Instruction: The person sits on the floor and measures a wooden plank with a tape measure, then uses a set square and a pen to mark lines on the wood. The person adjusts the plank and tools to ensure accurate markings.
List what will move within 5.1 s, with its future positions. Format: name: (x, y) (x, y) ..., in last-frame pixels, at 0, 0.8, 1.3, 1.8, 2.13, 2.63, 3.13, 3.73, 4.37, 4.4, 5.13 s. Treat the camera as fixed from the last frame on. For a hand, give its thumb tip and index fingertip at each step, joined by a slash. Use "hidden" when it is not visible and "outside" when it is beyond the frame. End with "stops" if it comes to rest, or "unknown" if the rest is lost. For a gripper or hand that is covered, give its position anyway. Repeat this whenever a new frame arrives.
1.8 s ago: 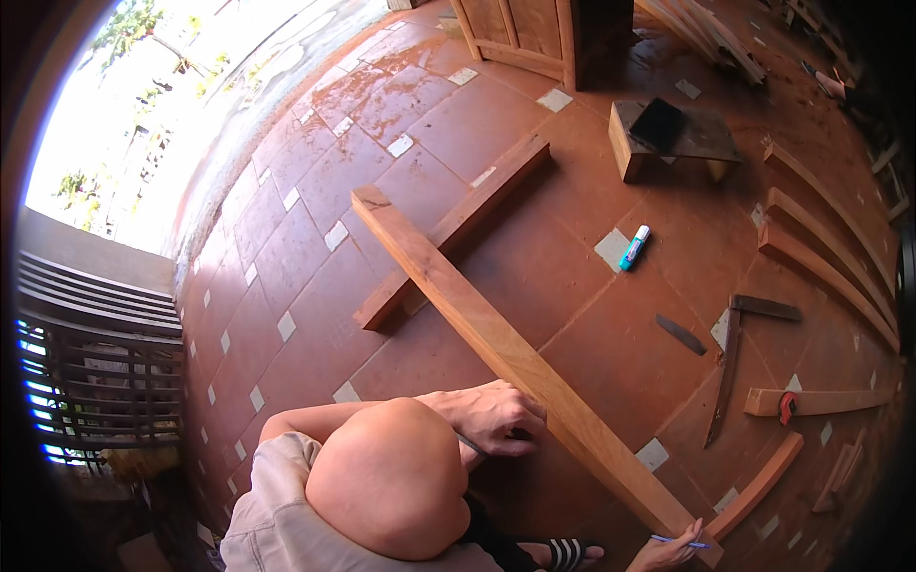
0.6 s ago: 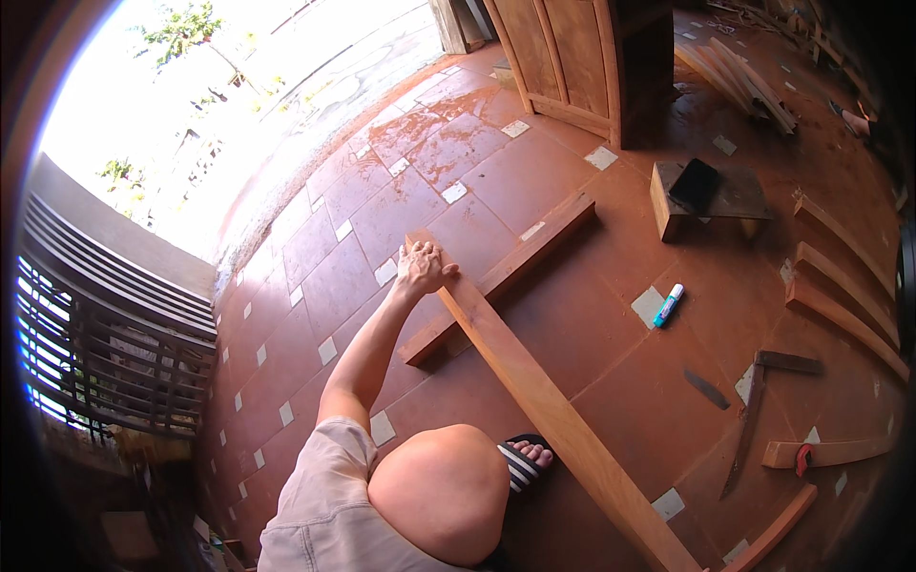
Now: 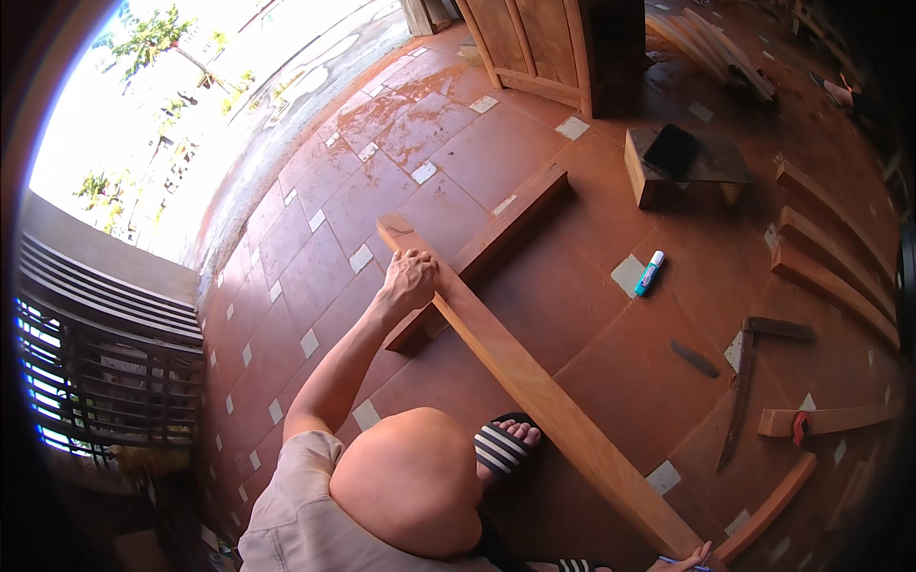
long wooden plank with chalk marks: (527, 383) (540, 391) (543, 377) (542, 371) (548, 378) (576, 418) (587, 441) (594, 447) (616, 449) (618, 452) (694, 550)
blue pen: hidden (691, 560) (708, 545) (713, 541) (712, 541) (708, 540) (693, 553) (691, 544) (692, 520) (693, 521) hidden
left hand: (422, 282)/(429, 271) (424, 261)/(421, 262) (407, 232)/(403, 242) (423, 227)/(411, 241) (454, 267)/(442, 278) (503, 333)/(511, 336) (456, 298)/(488, 312) (460, 304)/(470, 323) (577, 348)/(578, 323) (582, 356)/(586, 328) (552, 464)/(576, 430)

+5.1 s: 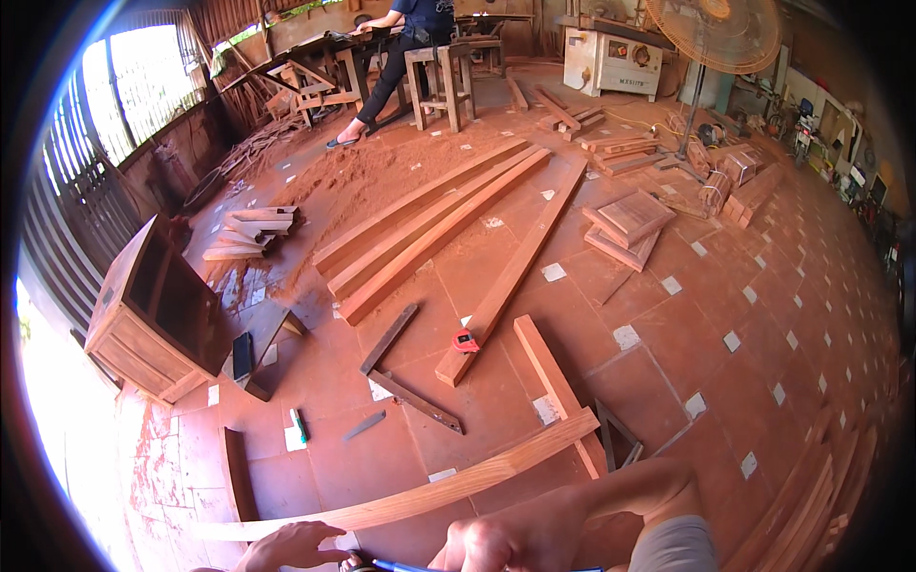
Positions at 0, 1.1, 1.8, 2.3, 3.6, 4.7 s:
long wooden plank with chalk marks: (429, 496) (429, 496) (434, 495) (437, 460) (357, 480) (361, 456)
blue pen: (479, 569) outside (484, 466) (489, 425) (587, 398) (574, 354)
left hand: (346, 556)/(344, 532) (378, 563)/(374, 536) (343, 536)/(333, 511) (361, 493)/(347, 487) (397, 493)/(370, 468) (383, 439)/(368, 443)
right hand: outside outside (487, 487)/(471, 460) (492, 457)/(483, 427) (578, 408)/(567, 377) (562, 370)/(553, 344)

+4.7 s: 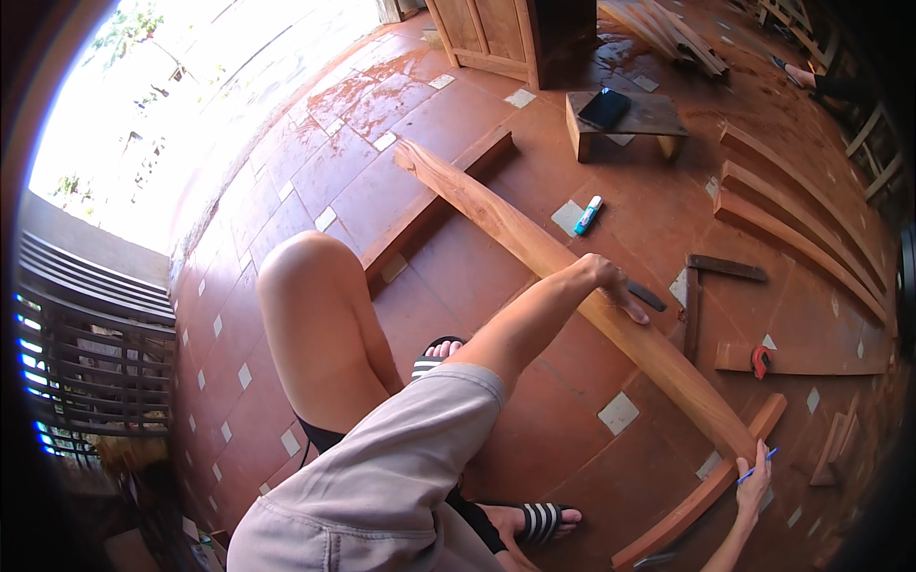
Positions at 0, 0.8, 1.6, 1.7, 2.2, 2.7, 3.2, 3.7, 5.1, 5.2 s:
long wooden plank with chalk marks: (587, 292) (584, 282) (580, 288) (580, 286) (579, 286) (555, 266) (567, 277) (579, 290) (613, 325) (616, 327)
blue pen: (757, 466) (756, 456) (743, 454) (744, 454) (747, 457) (750, 451) (748, 454) (743, 452) (734, 451) (734, 449)
left hand: (644, 327)/(614, 300) (655, 322)/(635, 307) (641, 333)/(611, 305) (642, 324)/(616, 300) (403, 187)/(405, 192) (406, 159)/(403, 175) (424, 173)/(421, 182) (477, 210)/(472, 222) (645, 361)/(635, 375) (654, 369)/(645, 381)
right hand: (742, 460)/(763, 440) (736, 458)/(759, 434) (722, 462)/(748, 432) (722, 460)/(748, 432) (726, 460)/(750, 433) (722, 459)/(747, 434) (726, 466)/(752, 435) (721, 457)/(747, 430) (713, 451)/(741, 428) (713, 449)/(740, 427)

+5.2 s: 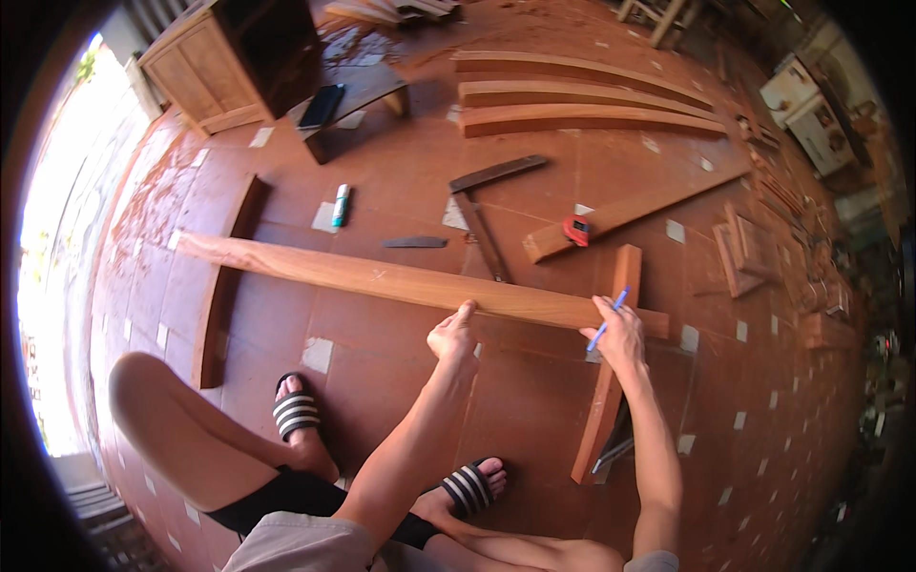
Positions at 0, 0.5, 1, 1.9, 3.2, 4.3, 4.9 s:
long wooden plank with chalk marks: (412, 285) (422, 287) (418, 286) (402, 302) (393, 327) (392, 316) (435, 317)
blue pen: (608, 319) (605, 320) (610, 319) (611, 342) (589, 378) (560, 340) (530, 348)
left hand: (470, 299)/(467, 315) (519, 309)/(514, 318) (541, 313)/(532, 325) (513, 339)/(506, 351) (290, 303)/(316, 294) (296, 282)/(323, 286) (295, 279)/(308, 279)
right hand: (586, 332)/(599, 297) (584, 331)/(598, 296) (590, 333)/(601, 295) (595, 350)/(603, 332) (561, 375)/(574, 361) (532, 358)/(542, 321) (510, 361)/(517, 330)

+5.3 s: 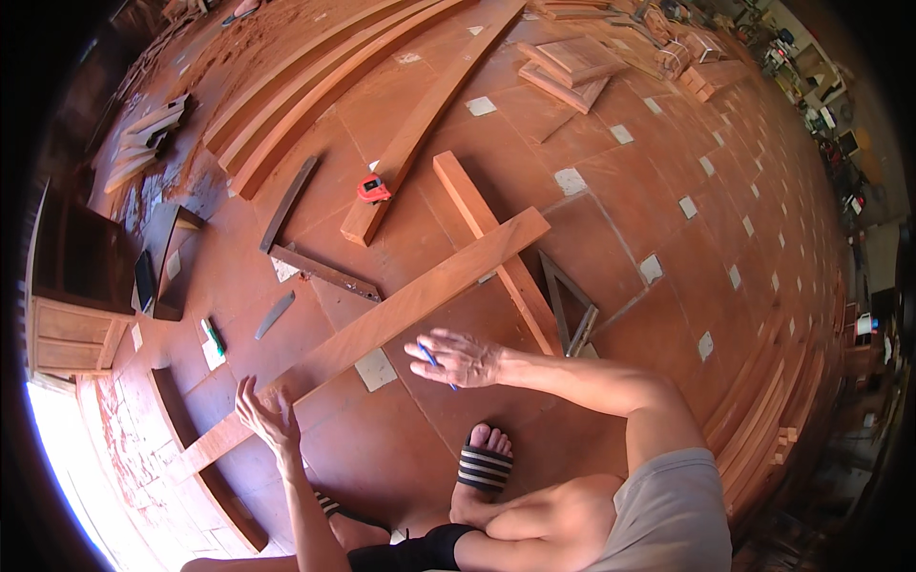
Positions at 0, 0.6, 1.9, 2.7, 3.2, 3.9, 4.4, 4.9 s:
blue pen: (437, 365) (519, 268) (534, 252) (547, 226) (550, 223) (548, 210) (543, 217) (550, 208)
left hand: (281, 386)/(250, 377) (316, 383)/(289, 362) (315, 381)/(290, 362) (312, 378)/(289, 363) (311, 377)/(289, 363) (312, 378)/(289, 363) (312, 378)/(290, 364) (320, 386)/(290, 363)
right hand: (432, 370)/(415, 364) (506, 285)/(500, 246) (531, 256)/(511, 234) (511, 234)/(543, 208) (509, 242)/(543, 203) (518, 231)/(537, 205) (511, 246)/(539, 201) (522, 227)/(540, 201)

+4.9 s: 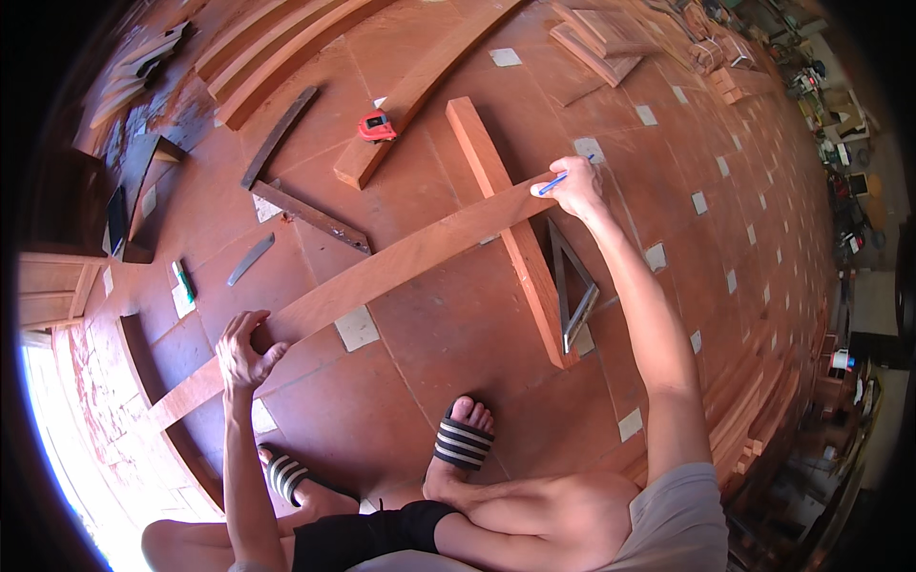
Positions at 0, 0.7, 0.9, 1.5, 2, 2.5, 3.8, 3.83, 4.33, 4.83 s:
long wooden plank with chalk marks: (352, 287) (267, 299) (269, 288) stops
blue pen: (565, 176) (578, 144) (566, 125) stops
left hand: (294, 344)/(264, 315) (296, 302)/(275, 294) (298, 284)/(275, 293) (286, 253)/(276, 259) (283, 245)/(275, 256) stops
right hand: (533, 190)/(555, 167) (557, 134)/(565, 135) (551, 129)/(559, 130) (553, 118)/(568, 121) (551, 117)/(563, 120) stops

